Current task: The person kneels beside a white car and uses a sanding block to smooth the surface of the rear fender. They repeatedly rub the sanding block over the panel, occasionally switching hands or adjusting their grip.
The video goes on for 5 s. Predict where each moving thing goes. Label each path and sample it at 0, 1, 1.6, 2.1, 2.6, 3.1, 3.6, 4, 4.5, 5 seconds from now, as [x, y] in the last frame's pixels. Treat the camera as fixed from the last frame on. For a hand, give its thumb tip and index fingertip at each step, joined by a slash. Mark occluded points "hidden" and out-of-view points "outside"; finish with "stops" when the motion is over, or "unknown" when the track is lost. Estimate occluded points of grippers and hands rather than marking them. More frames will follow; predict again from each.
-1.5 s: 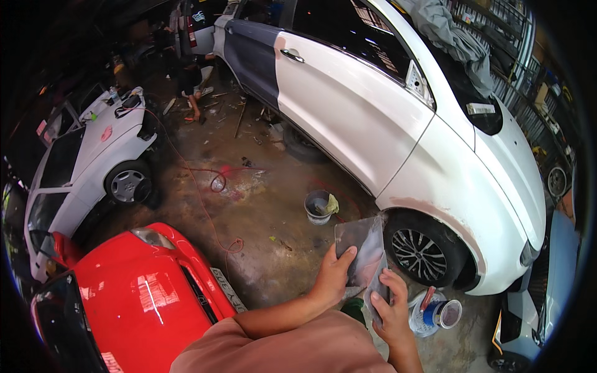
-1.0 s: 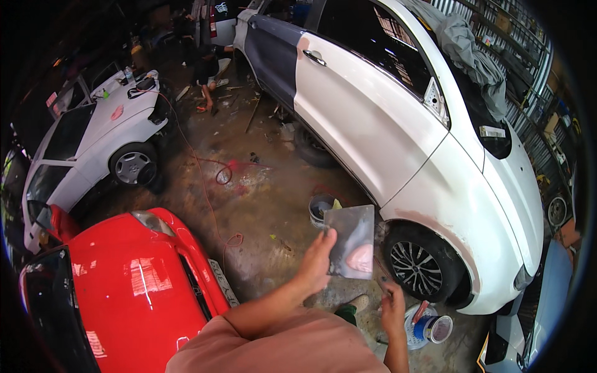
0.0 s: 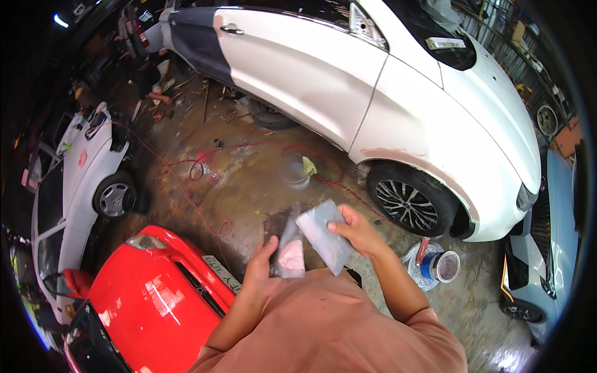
metal mixing plate with pink filler: [286, 242] [328, 191] [330, 135] [294, 83] [294, 94] [309, 119] [307, 143] [297, 146] stops
gray metal filler spreader: [326, 236] [394, 208] [364, 178] [347, 140] [325, 142] [330, 170] [362, 155] [362, 149] stops
left hand: [275, 237]/[282, 230] [316, 190]/[312, 181] [330, 148]/[315, 136] [285, 82]/[282, 76] [284, 92]/[285, 88] [299, 117]/[304, 113] [298, 142]/[301, 139] [288, 147]/[290, 144] stops
right hand: [329, 226]/[327, 218] [399, 226]/[388, 208] [369, 198]/[354, 185] [359, 144]/[346, 139] [359, 147]/[330, 132] [346, 172]/[332, 167] [360, 166]/[356, 154] [362, 162]/[356, 152] stops

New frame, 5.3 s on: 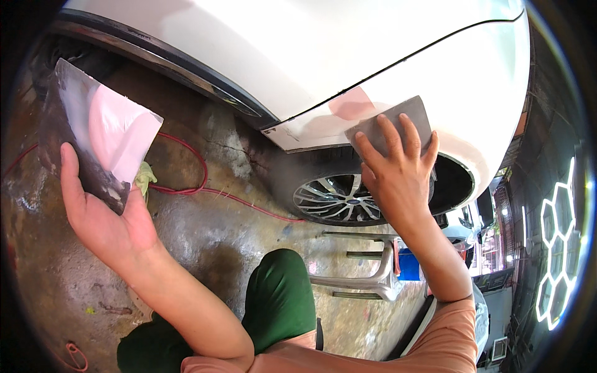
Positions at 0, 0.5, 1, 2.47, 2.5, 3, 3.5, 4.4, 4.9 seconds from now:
metal mixing plate with pink filler: [98, 133] [104, 130] [176, 100] [323, 122] [315, 122] [259, 95] [241, 87] [259, 94] [262, 96]
gray metal filler spreader: [390, 132] [395, 93] [422, 124] [385, 183] [382, 184] [417, 102] [440, 110] [442, 69] [458, 71]
left hand: [62, 152]/[74, 133] [68, 149]/[83, 128] [136, 102]/[146, 87] [309, 146]/[289, 113] [310, 147]/[287, 113] [238, 116]/[212, 90] [215, 105]/[198, 82] [234, 109]/[225, 88] [238, 108]/[223, 86]
right hand: [374, 164]/[361, 135] [379, 128]/[368, 97] [406, 157]/[399, 126] [371, 243]/[368, 202] [365, 245]/[360, 205] [398, 140]/[389, 109] [424, 148]/[419, 114] [431, 106]/[426, 72] [445, 107]/[444, 70]

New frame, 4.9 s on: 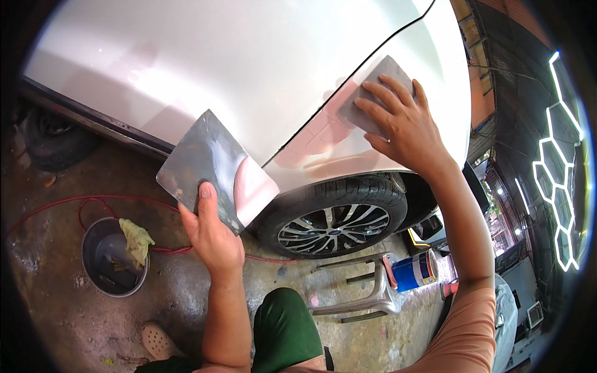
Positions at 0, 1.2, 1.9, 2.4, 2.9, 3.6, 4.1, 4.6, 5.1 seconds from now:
metal mixing plate with pink filler: [216, 173] [250, 186] [248, 192] [210, 182] [217, 182] [234, 185] [240, 184] [249, 186] [262, 187]
gray metal filler spreader: [377, 97] [371, 140] [314, 221] [340, 157] [362, 159] [394, 143] [397, 118] [389, 138] [383, 154]
left hand: [200, 187]/[190, 168] [236, 194]/[234, 178] [241, 207]/[222, 188] [195, 200]/[181, 182] [204, 199]/[185, 178] [217, 197]/[209, 177] [226, 196]/[212, 175] [234, 196]/[225, 177] [247, 196]/[238, 175]
right hand: [374, 133]/[362, 102] [361, 174]/[351, 149] [317, 264]/[299, 236] [331, 189]/[317, 170] [348, 191]/[337, 167] [386, 174]/[377, 148] [394, 148]/[385, 120] [381, 169]/[374, 143] [370, 183]/[366, 160]

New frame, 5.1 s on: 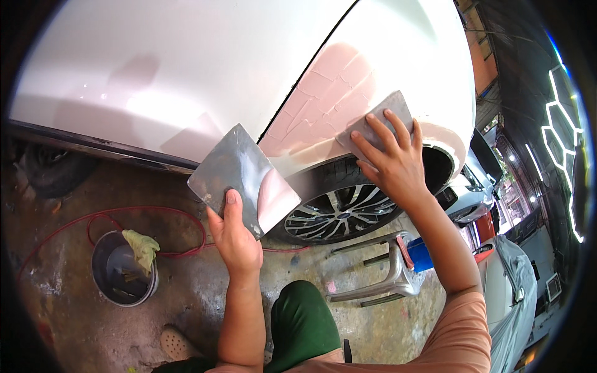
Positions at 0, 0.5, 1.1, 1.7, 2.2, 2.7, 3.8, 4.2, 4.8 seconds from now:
metal mixing plate with pink filler: [243, 182] [243, 193] [210, 209] [225, 280] [219, 272] [224, 285] [205, 267] [195, 281] [154, 286]
gray metal filler spreader: [376, 128] [380, 152] [306, 251] [272, 262] [252, 301] [279, 306] [299, 254] [301, 269] [301, 288]
left hand: [227, 194]/[218, 173] [228, 203]/[221, 181] [195, 208]/[177, 184] [218, 281]/[206, 267] [222, 284]/[207, 272] [217, 287]/[210, 276] [203, 260]/[195, 255] [196, 276]/[192, 274] [156, 283]/[153, 279]
right hand: [366, 162]/[357, 137] [369, 184]/[364, 156] [336, 249]/[307, 234] [285, 277]/[269, 265] [267, 313]/[250, 318] [281, 316]/[283, 319] [311, 256]/[298, 249] [312, 274]/[299, 265] [312, 296]/[306, 281]

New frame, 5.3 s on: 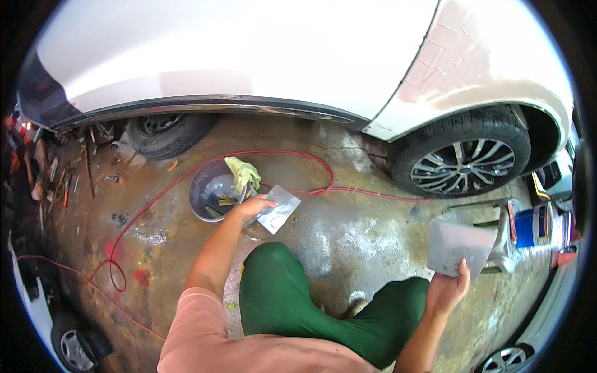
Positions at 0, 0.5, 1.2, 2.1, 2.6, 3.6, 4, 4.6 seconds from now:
metal mixing plate with pink filler: [276, 209] [291, 207] [295, 164] [306, 170] [303, 181] [299, 182] [301, 182] [304, 183]
gray metal filler spreader: [461, 250] [486, 263] [484, 222] [363, 200] [431, 166] [405, 122] [411, 122] [426, 125]
left hand: [281, 206]/[274, 202] [289, 200]/[287, 198] [282, 166]/[287, 154] [301, 191]/[290, 174] [297, 187]/[298, 180] [296, 184]/[294, 175] [298, 184]/[296, 175] [301, 185]/[300, 178]
right hand: [466, 264]/[468, 246] [492, 278]/[493, 258] [516, 240]/[502, 205] [357, 244]/[347, 211] [413, 187]/[405, 162] [401, 146]/[386, 131] [409, 144]/[393, 130] [423, 148]/[406, 133]

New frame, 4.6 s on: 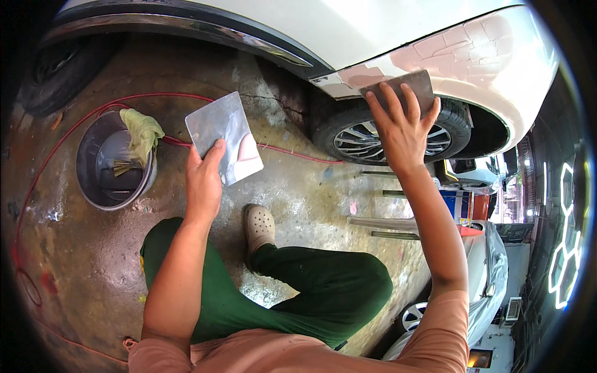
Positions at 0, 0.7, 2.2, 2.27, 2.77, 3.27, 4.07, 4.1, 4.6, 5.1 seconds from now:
metal mixing plate with pink filler: [224, 139] [223, 138] [230, 140] [226, 140] [230, 140] [226, 142] [240, 147] [239, 147] [295, 152] [324, 171]
gray metal filler spreader: [398, 95] [410, 93] [419, 105] [416, 104] [430, 97] [406, 96] [383, 106] [383, 109] [408, 217] [370, 218]
left hand: [221, 143]/[217, 131] [216, 140]/[216, 131] [223, 141]/[223, 133] [220, 141]/[220, 133] [224, 142]/[223, 133] [221, 145]/[217, 132] [229, 145]/[231, 136] [231, 145]/[233, 137] [280, 156]/[275, 125] [326, 173]/[318, 146]
right hand: [386, 118]/[372, 96] [392, 114]/[381, 92] [397, 121]/[393, 99] [393, 118]/[390, 97] [401, 112]/[402, 88] [382, 114]/[379, 91] [366, 123]/[359, 101] [367, 125]/[360, 104] [431, 232]/[421, 205] [356, 245]/[368, 219]

